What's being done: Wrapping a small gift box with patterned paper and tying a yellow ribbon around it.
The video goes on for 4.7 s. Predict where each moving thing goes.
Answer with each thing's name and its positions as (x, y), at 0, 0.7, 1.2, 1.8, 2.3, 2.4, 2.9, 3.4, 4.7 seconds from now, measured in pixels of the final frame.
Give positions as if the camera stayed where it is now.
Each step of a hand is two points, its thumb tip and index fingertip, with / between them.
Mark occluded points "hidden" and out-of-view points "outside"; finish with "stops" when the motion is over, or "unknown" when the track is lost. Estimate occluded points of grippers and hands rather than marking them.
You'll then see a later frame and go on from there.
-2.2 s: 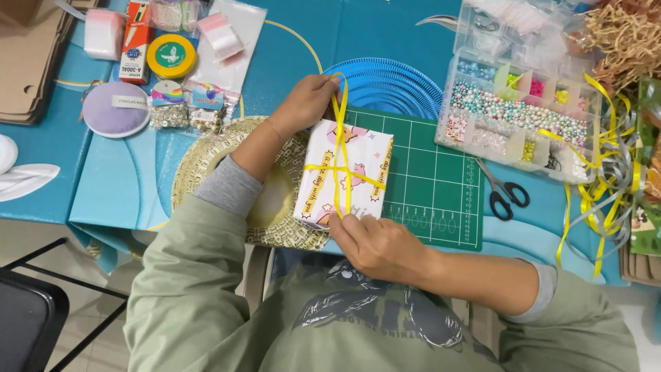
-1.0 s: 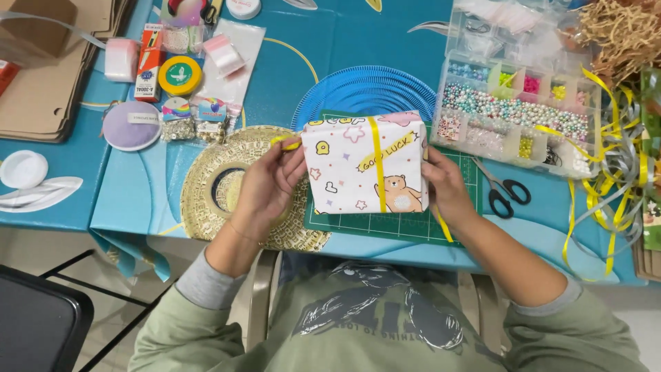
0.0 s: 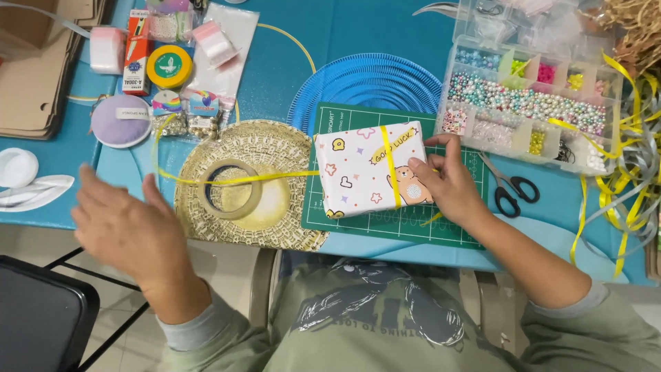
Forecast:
yellow ribbon: (390, 166) (383, 172) (377, 174) (368, 175) (365, 173) (364, 174) (363, 170) (355, 171) (379, 156)
left hand: (172, 174)/(115, 165) (393, 204)/(385, 124) (384, 211)/(380, 128) (367, 216)/(367, 133) (371, 215)/(364, 129) (373, 219)/(366, 129) (283, 180)/(278, 173) (269, 187)/(269, 193) (380, 154)/(388, 148)
right hand: (412, 163)/(428, 151) (408, 209)/(404, 115) (420, 215)/(415, 112) (403, 214)/(392, 125) (401, 214)/(392, 125) (403, 213)/(394, 123) (442, 161)/(442, 156) (448, 158)/(452, 160) (379, 143)/(379, 143)

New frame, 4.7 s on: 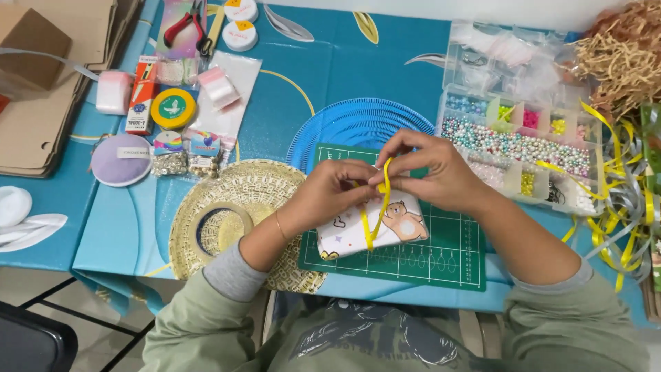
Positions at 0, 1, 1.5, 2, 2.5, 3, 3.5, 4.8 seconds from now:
gift box wrapped in white bear-patterned paper: (370, 212) (373, 199) (374, 199) (373, 198) (370, 198) (370, 200) (370, 201) (363, 212)
yellow ribbon: (380, 196) (370, 186) (371, 187) (369, 186) (368, 187) (369, 187) (370, 185) (364, 209)
left hand: (381, 194)/(388, 188) (366, 180)/(376, 177) (367, 182)/(370, 183) (364, 178)/(369, 177) (366, 177)/(369, 177) (366, 178)/(371, 176) (360, 186)/(368, 187) (353, 222)/(363, 217)
right hand: (379, 184)/(380, 184) (403, 174)/(391, 169) (435, 169)/(424, 172) (394, 177)/(393, 175) (381, 191)/(383, 190) (385, 175)/(368, 166) (395, 129)/(385, 115) (398, 199)/(387, 199)

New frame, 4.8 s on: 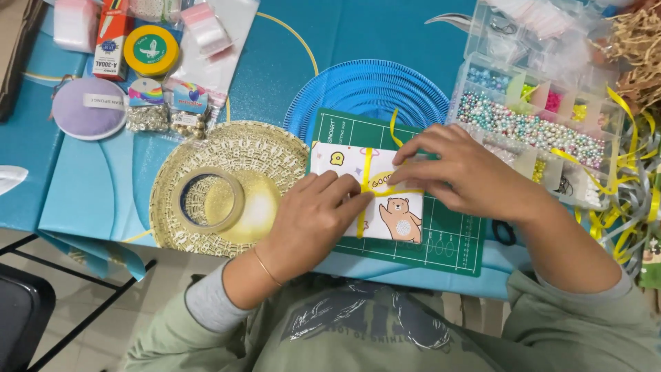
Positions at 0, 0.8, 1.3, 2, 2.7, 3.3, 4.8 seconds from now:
gift box wrapped in white bear-patterned paper: (367, 192) (349, 180) (351, 185) stops
yellow ribbon: (369, 190) (354, 170) (362, 175) (365, 178) (361, 177) (363, 174) (356, 175)
left hand: (356, 203)/(368, 199) (338, 179)/(345, 175) (356, 184)/(357, 182) (359, 172)/(357, 173) (355, 173)/(357, 171) (351, 179)/(359, 168) (349, 174)/(350, 171)
right hand: (407, 182)/(395, 180) (380, 148)/(383, 146) (385, 156)/(386, 154) (379, 180)/(377, 178) (365, 186)/(368, 166) (363, 173)/(363, 167) (361, 182)/(363, 186)

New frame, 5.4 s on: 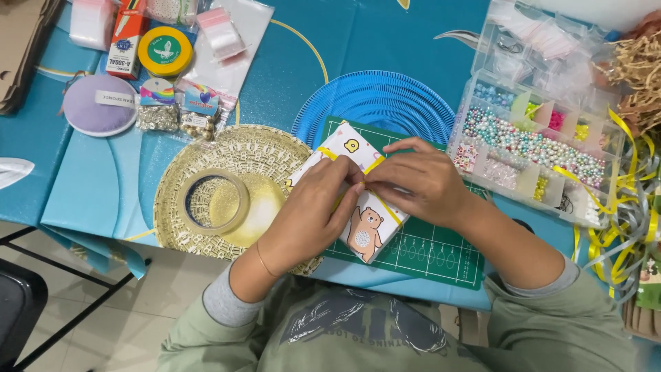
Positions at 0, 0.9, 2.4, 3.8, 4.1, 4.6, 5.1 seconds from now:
gift box wrapped in white bear-patterned paper: (354, 191) (356, 191) (369, 186) (370, 186) (365, 177) (397, 70) (406, 13)
yellow ribbon: (365, 180) (359, 182) (364, 178) (366, 180) (363, 169) (400, 53) outside
left hand: (359, 187)/(360, 184) (355, 212)/(350, 212) (338, 190)/(329, 170) (342, 249)/(299, 176) (320, 226)/(304, 178) (343, 100)/(345, 62) (357, 41)/(356, 11)
right hand: (368, 182)/(365, 182) (366, 170)/(357, 161) (399, 233)/(400, 154) (426, 178)/(422, 147) (417, 219)/(432, 160) (436, 117)/(438, 96) (444, 53)/(446, 36)

